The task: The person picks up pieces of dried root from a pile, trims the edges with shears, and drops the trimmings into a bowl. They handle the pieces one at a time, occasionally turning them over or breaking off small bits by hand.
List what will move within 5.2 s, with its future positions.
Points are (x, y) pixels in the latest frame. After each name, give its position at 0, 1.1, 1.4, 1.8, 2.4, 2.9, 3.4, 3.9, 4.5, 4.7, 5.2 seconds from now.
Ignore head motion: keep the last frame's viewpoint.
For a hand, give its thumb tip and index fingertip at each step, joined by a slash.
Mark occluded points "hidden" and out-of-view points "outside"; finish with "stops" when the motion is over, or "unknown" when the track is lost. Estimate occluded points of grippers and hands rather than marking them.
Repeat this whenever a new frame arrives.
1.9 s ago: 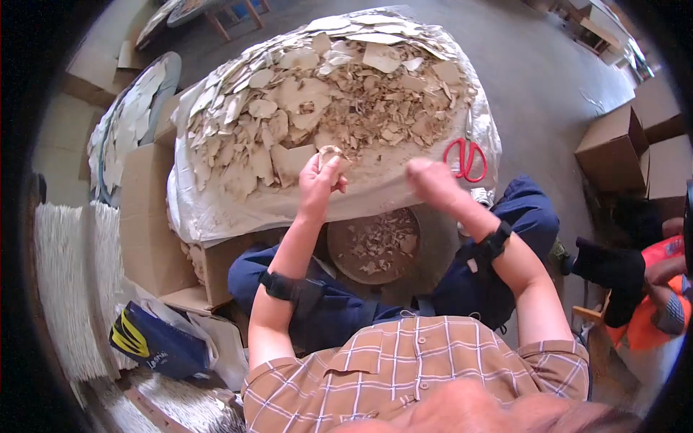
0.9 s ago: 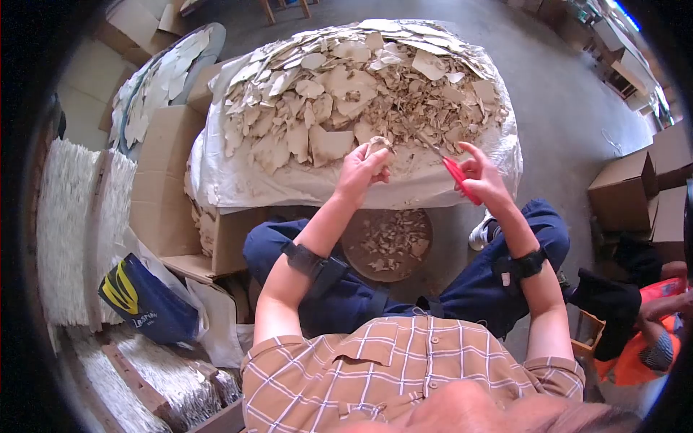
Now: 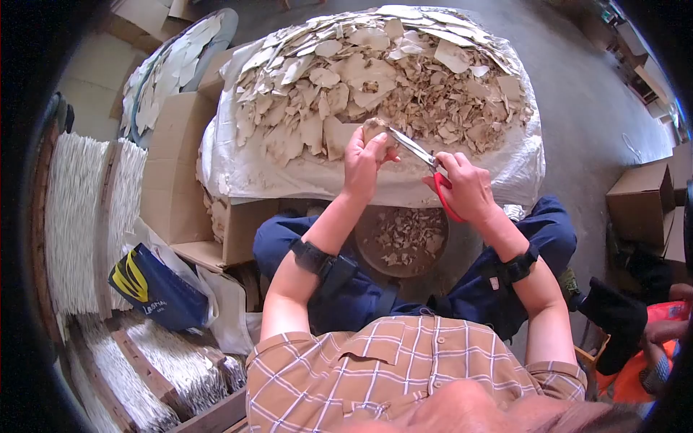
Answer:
red-handled shears: (431, 166) (438, 185) (461, 158) (458, 160) (441, 182) (440, 189) (441, 183) (436, 185) (449, 176) (451, 173) (443, 186)
small pale dried root slice: (375, 130) (380, 130) (422, 159) (395, 144) (398, 139) (399, 150) (395, 144) (387, 136) (392, 140) (413, 152) (397, 144)
left hand: (381, 133)/(383, 126) (380, 136)/(380, 133) (421, 162)/(425, 156) (404, 149)/(404, 145) (401, 147)/(405, 142) (403, 155)/(406, 152) (392, 139)/(391, 134) (381, 135)/(379, 131) (385, 140)/(382, 133) (409, 160)/(401, 156) (397, 146)/(396, 142)
right hand: (430, 177)/(442, 159) (431, 186)/(440, 178) (439, 169)/(439, 158) (438, 172)/(441, 165) (427, 190)/(440, 172) (427, 191)/(440, 185) (427, 185)/(440, 179) (422, 189)/(435, 179) (436, 176)/(440, 189) (441, 172)/(434, 177) (424, 187)/(438, 173)

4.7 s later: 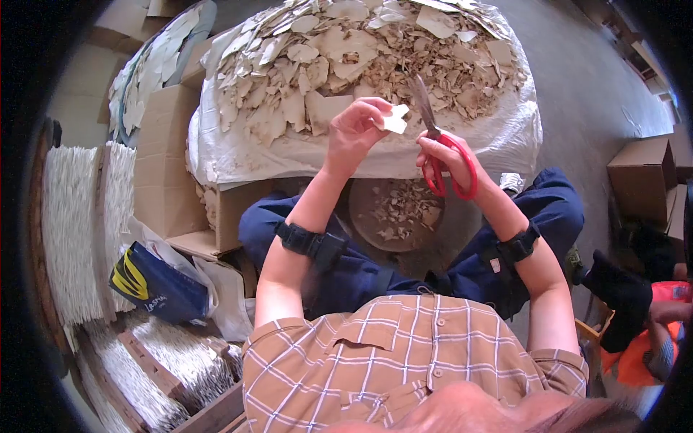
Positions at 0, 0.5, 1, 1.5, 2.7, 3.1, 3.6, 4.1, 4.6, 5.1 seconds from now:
red-handled shears: (435, 136) (428, 151) (427, 149) (429, 156) (440, 155) (473, 121) (460, 125) (442, 144) (440, 154) (442, 156)
small pale dried root slice: (395, 118) (378, 111) (385, 120) (367, 134) hidden hidden hidden hidden hidden hidden
brown-stained dried root slice: (366, 95) (366, 95) (366, 95) (366, 95) (362, 89) (421, 114) (415, 117) (393, 112) (391, 119) (401, 125)
left hand: (392, 127)/(382, 123) (377, 114)/(377, 110) (387, 123)/(380, 114) (357, 131)/(361, 129) (362, 89)/(356, 90) (392, 120)/(392, 115) (404, 114)/(403, 102) (380, 110)/(379, 97) (389, 111)/(386, 101) (399, 119)/(394, 105)
right hand: (427, 138)/(421, 144) (411, 155)/(425, 139) (410, 153)/(424, 149) (421, 161)/(431, 149) (439, 165)/(445, 150) (456, 122)/(453, 113) (440, 131)/(441, 120) (427, 154)/(439, 137) (424, 163)/(438, 148) (424, 164)/(439, 147)

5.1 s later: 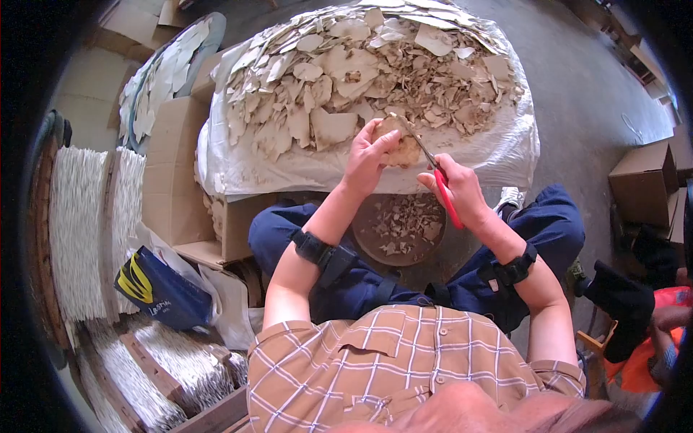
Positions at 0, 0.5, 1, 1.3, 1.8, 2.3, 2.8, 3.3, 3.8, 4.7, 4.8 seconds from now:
red-handled shears: (436, 171) (437, 170) (439, 172) (434, 174) (438, 173) (440, 177) (442, 150) (438, 133) (449, 140) stops
brown-stained dried root slice: (397, 142) (388, 156) (383, 155) (383, 163) (383, 158) (381, 151) (381, 143) (388, 142) (403, 150) stops
left hand: (396, 136)/(392, 123) (395, 149)/(394, 140) (392, 150)/(393, 145) (393, 158)/(395, 153) (388, 155)/(390, 144) (392, 155)/(392, 151) (373, 135)/(386, 130) (386, 142)/(388, 134) (407, 161)/(408, 149) (401, 157)/(402, 151) (402, 154)/(405, 148)
right hand: (420, 179)/(435, 162) (423, 184)/(439, 157) (424, 184)/(438, 164) (423, 190)/(438, 165) (426, 189)/(441, 162) (427, 187)/(441, 168) (446, 161)/(450, 144) (445, 139)/(448, 126) (418, 162)/(420, 170) (419, 152)/(416, 157) (420, 148)/(416, 154)

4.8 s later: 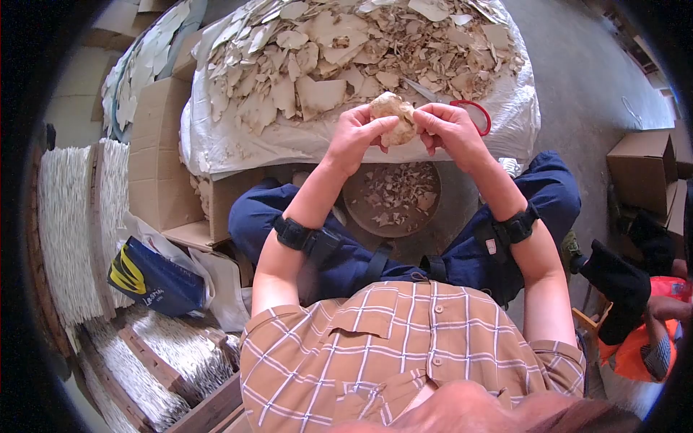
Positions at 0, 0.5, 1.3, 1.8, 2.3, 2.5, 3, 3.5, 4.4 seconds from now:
left hand: (396, 121)/(399, 115) (404, 127)/(405, 122) (403, 122)/(403, 119) (391, 108)/(393, 105) (400, 131)/(397, 125) (398, 126)/(394, 122) (403, 129)/(397, 125) (386, 108)/(389, 108) (389, 109)/(390, 104)
right hand: (416, 114)/(411, 121) (409, 126)/(414, 127) (413, 126)/(411, 126) (413, 120)/(417, 113) (412, 137)/(418, 137) (407, 139)/(415, 137) (412, 142)/(419, 141) (404, 136)/(408, 132) (404, 123)/(404, 127)

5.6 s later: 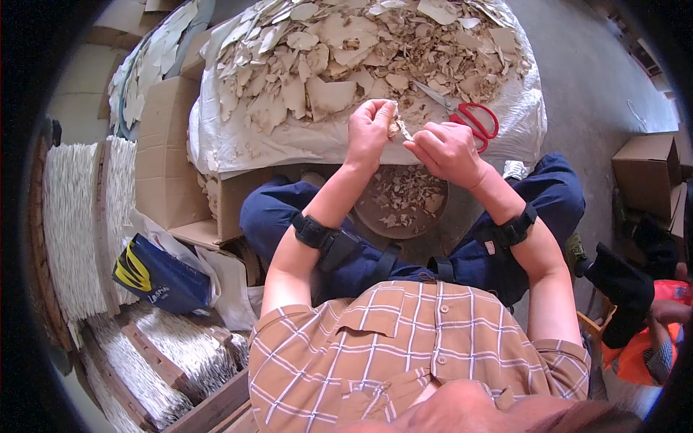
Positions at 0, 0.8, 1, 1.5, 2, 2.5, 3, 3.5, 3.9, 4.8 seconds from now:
brown-stained dried root slice: (397, 124) (401, 130) (402, 137) (399, 135) (403, 138) (408, 140) (410, 139) (401, 142) (438, 124) (411, 130)
left hand: (390, 102)/(394, 105) (397, 110)/(400, 110) (403, 118)/(405, 118) (405, 118)/(407, 117) (404, 122)/(406, 119) (408, 125)/(410, 131) (403, 122)/(409, 129) (393, 116)/(400, 127) (379, 112)/(392, 111) (396, 131)/(394, 141)
right hand: (407, 146)/(427, 147) (416, 124)/(415, 128) (412, 132)/(413, 133) (411, 143)/(416, 139) (412, 133)/(412, 129) (417, 139)/(425, 138) (417, 128)/(419, 129) (413, 147)/(428, 140) (440, 110)/(439, 118) (429, 124)/(424, 131)

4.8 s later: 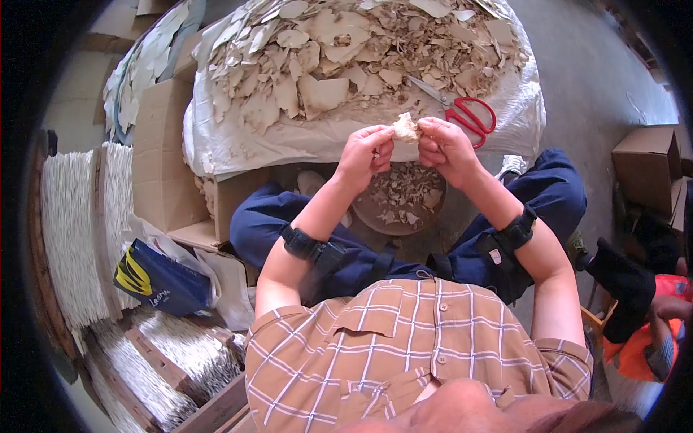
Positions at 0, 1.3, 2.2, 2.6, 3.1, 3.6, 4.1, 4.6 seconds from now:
brown-stained dried root slice: (405, 128) (432, 141) hidden hidden hidden hidden hidden hidden
small white root bits: hidden (389, 170) (314, 138) (175, 192) hidden hidden hidden hidden
thin dried root chip: hidden hidden hidden hidden hidden (351, 81) (378, 84) (378, 80)
left hand: (389, 128)/(387, 139) (385, 135)/(408, 154) (308, 121)/(316, 118) (148, 192)/(159, 196) (353, 94)/(351, 78) (363, 88)/(358, 80) (391, 102)/(388, 81) (368, 71)/(376, 76)
right hand: (424, 121)/(419, 128) (449, 107)/(419, 123) (471, 98)/(437, 104) (472, 102)/(446, 105) (455, 111)/(443, 109) (462, 113)/(451, 113) (450, 114)/(440, 114) (447, 113)/(439, 111)

